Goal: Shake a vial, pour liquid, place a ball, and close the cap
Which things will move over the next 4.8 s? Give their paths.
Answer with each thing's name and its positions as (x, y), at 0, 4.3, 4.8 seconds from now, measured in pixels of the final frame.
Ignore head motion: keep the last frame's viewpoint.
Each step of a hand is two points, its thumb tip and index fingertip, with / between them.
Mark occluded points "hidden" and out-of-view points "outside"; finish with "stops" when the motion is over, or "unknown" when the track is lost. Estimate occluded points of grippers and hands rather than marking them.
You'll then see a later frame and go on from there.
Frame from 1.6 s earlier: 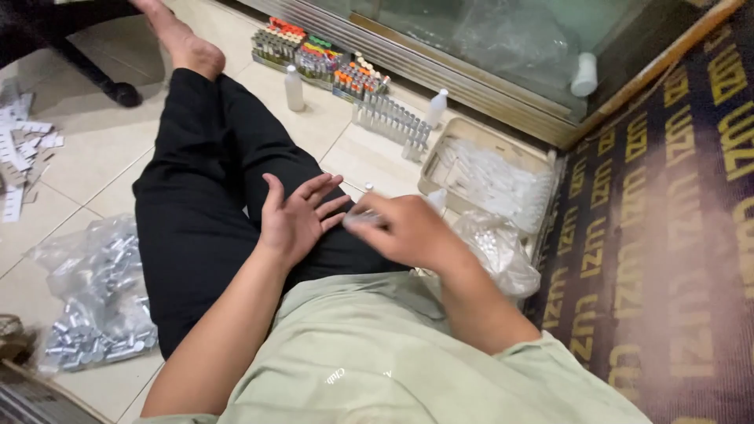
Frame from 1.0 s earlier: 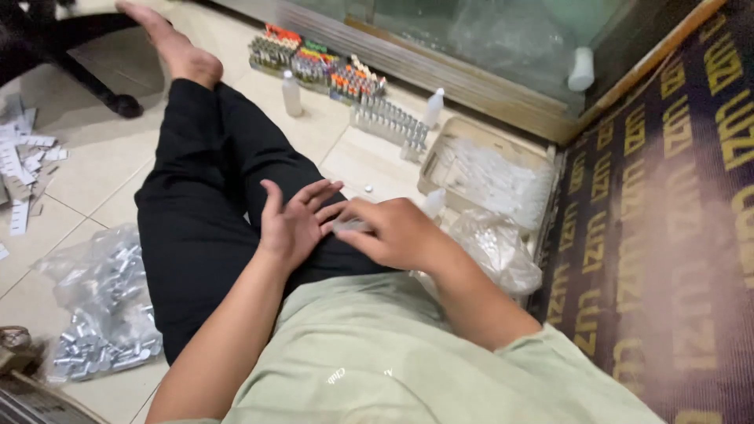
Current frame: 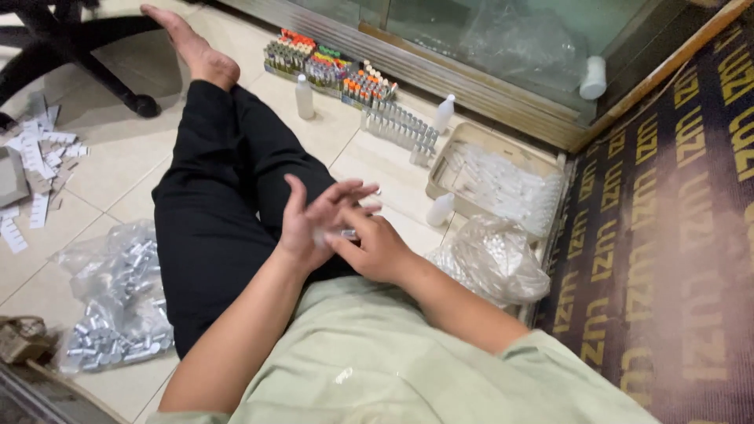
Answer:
clear vial with silver cap: (337, 237) (440, 205) (373, 224)
left hand: (285, 177)/(358, 185) (268, 158)/(327, 166) (297, 161)/(364, 175)
right hand: (329, 242)/(338, 234) (428, 210)/(426, 201) (371, 225)/(368, 213)

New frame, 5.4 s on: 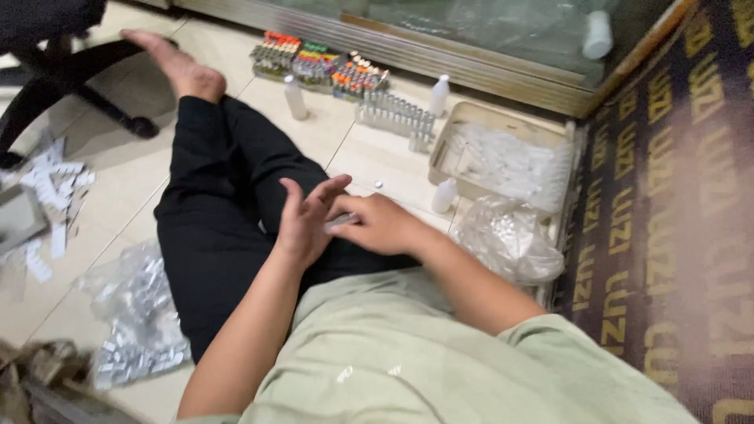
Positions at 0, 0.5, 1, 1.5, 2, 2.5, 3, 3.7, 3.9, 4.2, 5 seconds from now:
clear vial with silver cap: (341, 221) (411, 157) (395, 164) (345, 200) (337, 199) (342, 204) (342, 203) (341, 205) (345, 211) (381, 174) (403, 119)
left hand: (274, 171)/(341, 170) (306, 188)/(322, 196) (314, 194)/(326, 196) (336, 198)/(349, 203) (328, 197)/(343, 200) (338, 204)/(343, 207) (337, 204)/(343, 203) (341, 211)/(341, 201) (347, 220)/(344, 205) (338, 217)/(338, 204) (283, 201)/(284, 206)
right hand: (332, 221)/(333, 210) (402, 162)/(404, 158) (389, 167)/(386, 159) (341, 192)/(334, 191) (350, 191)/(342, 181) (348, 194)/(343, 192) (343, 197)/(345, 196) (346, 202)/(347, 194) (353, 212)/(352, 201) (386, 177)/(382, 168) (407, 118)/(403, 116)

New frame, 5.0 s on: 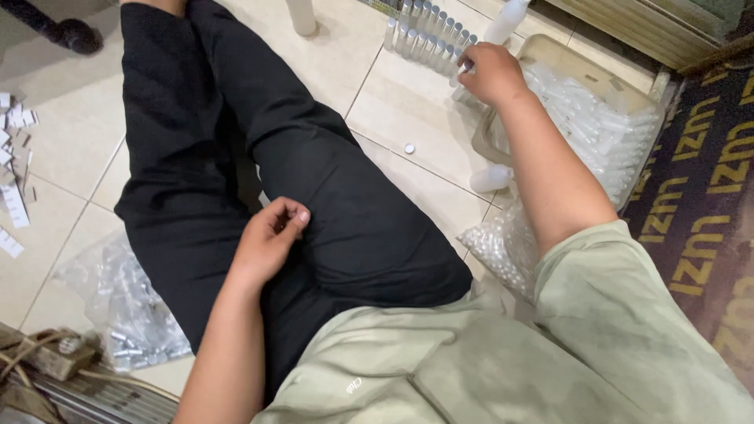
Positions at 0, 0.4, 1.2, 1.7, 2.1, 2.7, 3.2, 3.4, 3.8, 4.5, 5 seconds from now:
clear vial with silver cap: (461, 74) (456, 82) (453, 85) hidden hidden hidden (452, 87) stops
clear vial with silver cap: (390, 34) (390, 34) (390, 34) (390, 34) (388, 36) (392, 38) (409, 5) (407, 11) (402, 9) stops
left hand: (306, 214)/(306, 219) (310, 205)/(310, 216) (310, 204)/(311, 212) (308, 207)/(310, 214) (308, 206)/(308, 214) (265, 155)/(267, 159) (216, 82)/(214, 86) stops
right hand: (468, 75)/(462, 68) (464, 81)/(456, 78) (464, 85)/(458, 76) (417, 34)/(410, 27) (396, 29)/(385, 26) (401, 32)/(389, 27) outside (417, 7)/outside (409, 4)/outside stops

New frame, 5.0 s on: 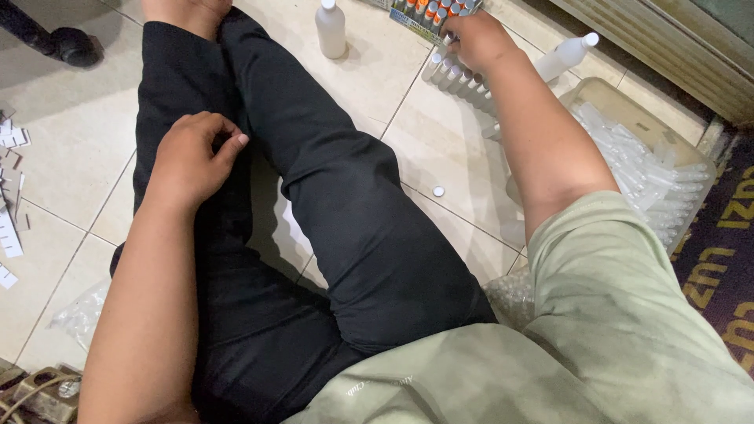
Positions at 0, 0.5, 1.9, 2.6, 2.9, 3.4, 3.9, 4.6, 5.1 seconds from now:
right hand: (458, 43)/(444, 42) (452, 45)/(448, 33) (467, 53)/(473, 51) (492, 66)/(492, 64) (488, 67)/(489, 72) (488, 71)/(487, 77) (478, 70)/(487, 71) (476, 65)/(477, 71) (479, 69)/(482, 76)

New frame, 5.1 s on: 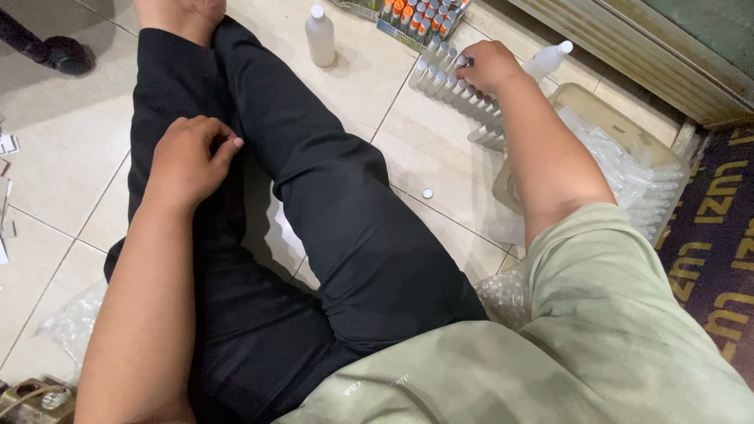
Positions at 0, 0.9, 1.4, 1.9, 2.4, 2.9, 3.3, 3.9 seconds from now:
right hand: (462, 75)/(465, 81) (475, 81)/(469, 67) (482, 84)/(475, 85) (469, 81)/(473, 88) (464, 78)/(475, 86) (465, 78)/(478, 85) (478, 85)/(475, 80) (480, 89)/(478, 97)

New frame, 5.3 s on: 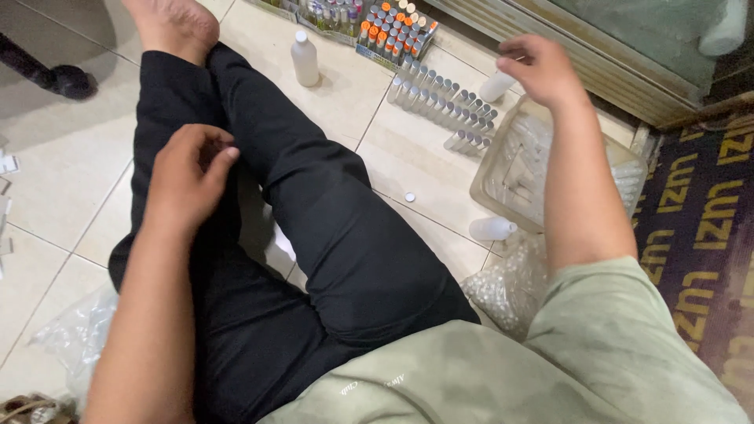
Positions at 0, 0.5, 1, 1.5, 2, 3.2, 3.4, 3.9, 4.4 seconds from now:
uncapped clear vial: hidden hidden hidden hidden hidden (589, 178) (559, 259) (391, 274) (368, 274)
left hand: (233, 153)/(233, 144) outside outside outside outside (430, 274)/(432, 293) (434, 275)/(440, 264) (403, 285)/(410, 274) (383, 282)/(389, 275)
right hand: (498, 63)/(498, 49) (494, 216)/(485, 205) (428, 352)/(416, 342) (413, 337)/(410, 335) (490, 334)/(476, 321) (583, 185)/(590, 175) (555, 267)/(559, 251) (492, 266)/(504, 237) (484, 246)/(504, 218)

